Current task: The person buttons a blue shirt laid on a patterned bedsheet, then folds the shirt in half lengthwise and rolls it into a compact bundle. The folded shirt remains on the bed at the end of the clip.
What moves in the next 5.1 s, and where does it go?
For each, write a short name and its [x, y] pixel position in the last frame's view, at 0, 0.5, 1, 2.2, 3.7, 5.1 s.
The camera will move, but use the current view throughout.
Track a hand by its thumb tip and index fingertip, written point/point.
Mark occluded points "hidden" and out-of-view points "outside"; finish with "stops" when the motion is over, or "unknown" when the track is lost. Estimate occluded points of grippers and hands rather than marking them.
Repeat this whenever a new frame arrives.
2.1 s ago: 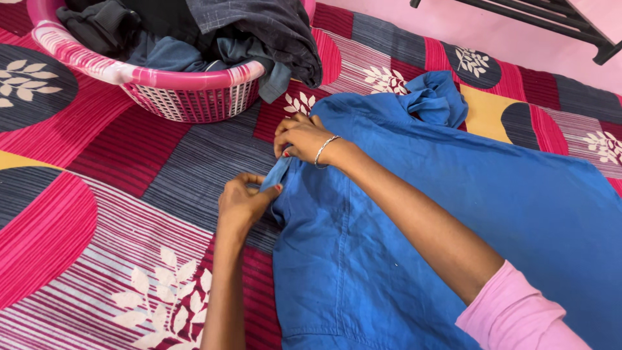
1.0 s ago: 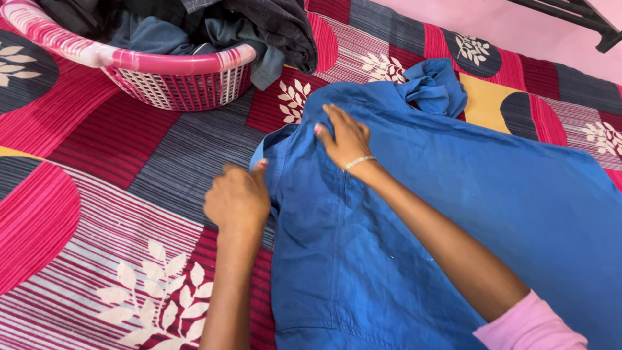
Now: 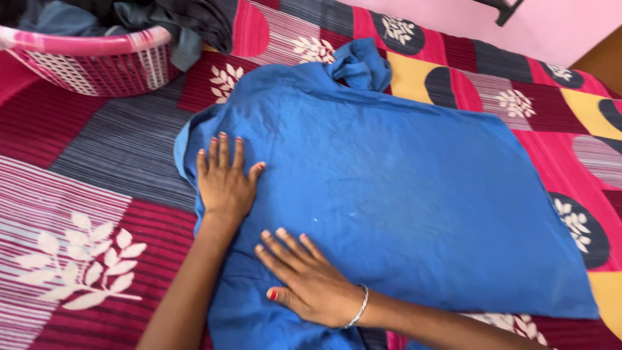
blue long-sleeved shirt: [374, 194] [385, 198] [398, 211] [393, 206] [382, 193] [399, 187]
left hand: [262, 163]/[238, 135] [285, 226]/[245, 191] [251, 260]/[201, 233] [361, 246]/[336, 206] [498, 328]/[474, 262] [388, 279]/[392, 264]
right hand: [274, 287]/[263, 247] [331, 276]/[330, 232] [338, 338]/[326, 284] [360, 266]/[366, 229] [529, 288]/[529, 258] [599, 287]/[586, 275]

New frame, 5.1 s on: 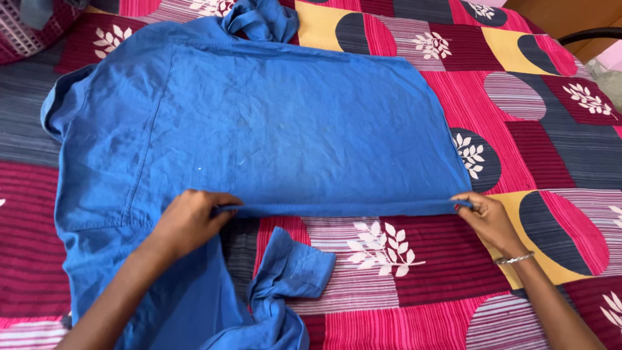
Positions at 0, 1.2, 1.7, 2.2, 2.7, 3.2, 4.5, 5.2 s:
blue long-sleeved shirt: [258, 131] [250, 114] [252, 116] [255, 117] [260, 120] [262, 122] [230, 111] [239, 118]
left hand: [231, 214]/[239, 202] [237, 143]/[228, 135] [238, 143]/[236, 128] [336, 184]/[324, 150] [331, 186]/[313, 150] [348, 181]/[341, 154] [145, 134]/[155, 135] [130, 140]/[109, 125]
right hand: [459, 209]/[451, 201] [438, 150]/[435, 142] [435, 151]/[434, 139] [340, 174]/[346, 153] [419, 170]/[427, 152] [360, 178]/[370, 155] [227, 150]/[216, 138] [226, 64]/[240, 43]

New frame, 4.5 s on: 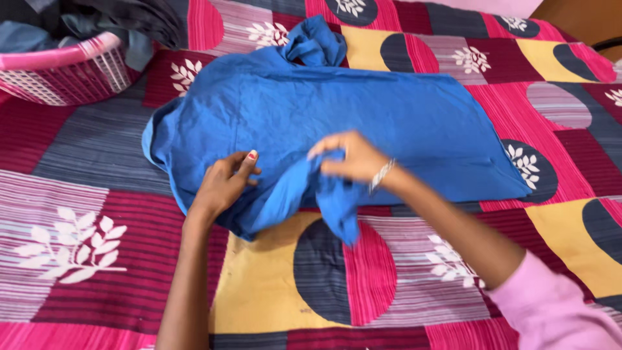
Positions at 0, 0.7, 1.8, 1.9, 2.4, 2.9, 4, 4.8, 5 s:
left hand: [253, 157]/[252, 158] [234, 163]/[213, 150] [191, 158]/[178, 160] [191, 162]/[177, 164] [293, 197]/[290, 169] [229, 167]/[205, 139] [255, 148]/[270, 144] [253, 148]/[270, 150] [248, 146]/[268, 148]
right hand: [324, 167]/[312, 157] [305, 88]/[316, 68] [295, 189]/[304, 157] [294, 189]/[304, 156] [296, 191]/[304, 156] [293, 191]/[302, 157] [375, 82]/[368, 73] [418, 156]/[410, 119] [408, 149]/[400, 133]

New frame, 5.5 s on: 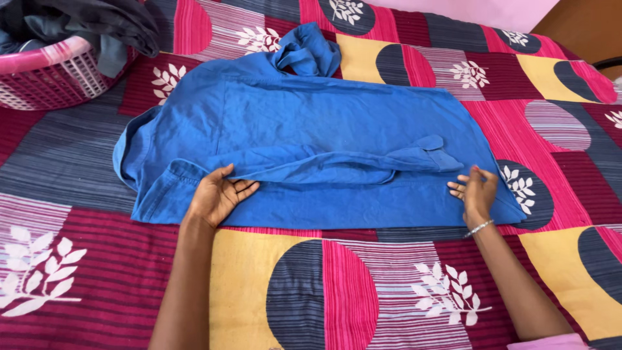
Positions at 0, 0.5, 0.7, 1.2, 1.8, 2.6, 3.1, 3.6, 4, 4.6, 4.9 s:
blue long-sleeved shirt: [313, 151] [315, 149] [314, 150] [328, 153] [321, 155] [325, 152] [321, 154] [314, 159] [317, 150] [314, 149] [319, 149]
left hand: [231, 166]/[246, 163] [236, 172]/[247, 168] [232, 167]/[245, 164] [230, 181]/[247, 185] [181, 188]/[202, 188] [170, 198]/[151, 209] [245, 194]/[231, 167] [274, 193]/[259, 163] [245, 186]/[225, 158] [249, 179]/[221, 152] [252, 180]/[226, 154]
right hand: [468, 170]/[474, 168] [475, 177]/[462, 169] [469, 188]/[463, 177] [502, 194]/[502, 186] [472, 198]/[508, 188] [479, 202]/[515, 187] [422, 202]/[429, 180] [308, 205]/[309, 176] [311, 138]/[322, 136] [294, 126]/[295, 125] [286, 136]/[291, 126]

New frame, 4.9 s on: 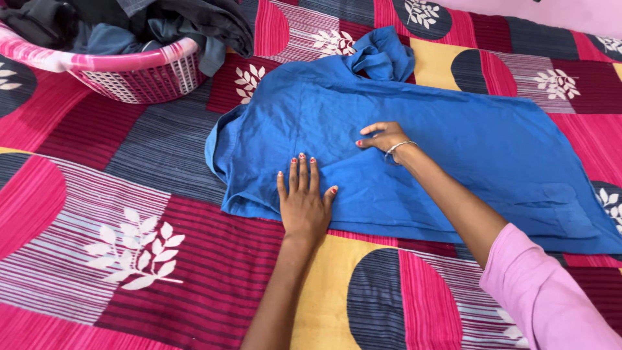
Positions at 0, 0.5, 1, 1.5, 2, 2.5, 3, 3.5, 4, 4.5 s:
blue long-sleeved shirt: [398, 160] [396, 159] [396, 157] [399, 161] [413, 165] [396, 163] [397, 162] [394, 163] [395, 165] [385, 164]
left hand: [335, 186]/[310, 158] [329, 188]/[311, 160] [320, 182]/[286, 157] [299, 176]/[261, 156] [325, 189]/[294, 161] [413, 185]/[400, 160] [412, 185]/[396, 157] [461, 196]/[438, 166] [462, 198]/[435, 169] [444, 162]/[420, 136]
right hand: [359, 143]/[364, 134] [339, 191]/[340, 164] [369, 152]/[382, 131] [338, 189]/[348, 159] [368, 191]/[378, 162] [401, 197]/[407, 168] [483, 206]/[491, 184] [533, 214]/[544, 192] [571, 221]/[590, 204] [474, 169]/[484, 148]

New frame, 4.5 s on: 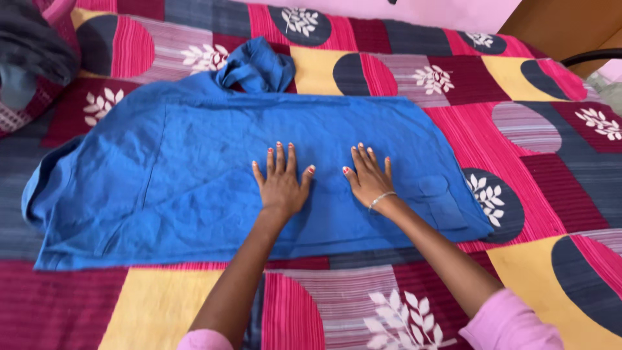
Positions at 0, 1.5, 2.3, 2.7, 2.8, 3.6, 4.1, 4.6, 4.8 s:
blue long-sleeved shirt: [258, 178] [245, 179] [247, 196] [249, 192] [249, 194] [251, 195] [248, 196] [248, 202] [243, 201]
left hand: [312, 169]/[288, 145] [242, 140]/[240, 136] [225, 151]/[228, 151] [224, 154]/[225, 153] [227, 147]/[228, 146] [233, 161]/[229, 159] [300, 139]/[285, 118] [304, 142]/[283, 119] [326, 140]/[309, 118]
right hand: [348, 170]/[358, 148] [405, 138]/[407, 136] [422, 159]/[415, 155] [419, 156]/[414, 152] [418, 152]/[415, 151] [426, 149]/[417, 147] [323, 142]/[330, 123] [406, 141]/[417, 125] [407, 141]/[417, 126]

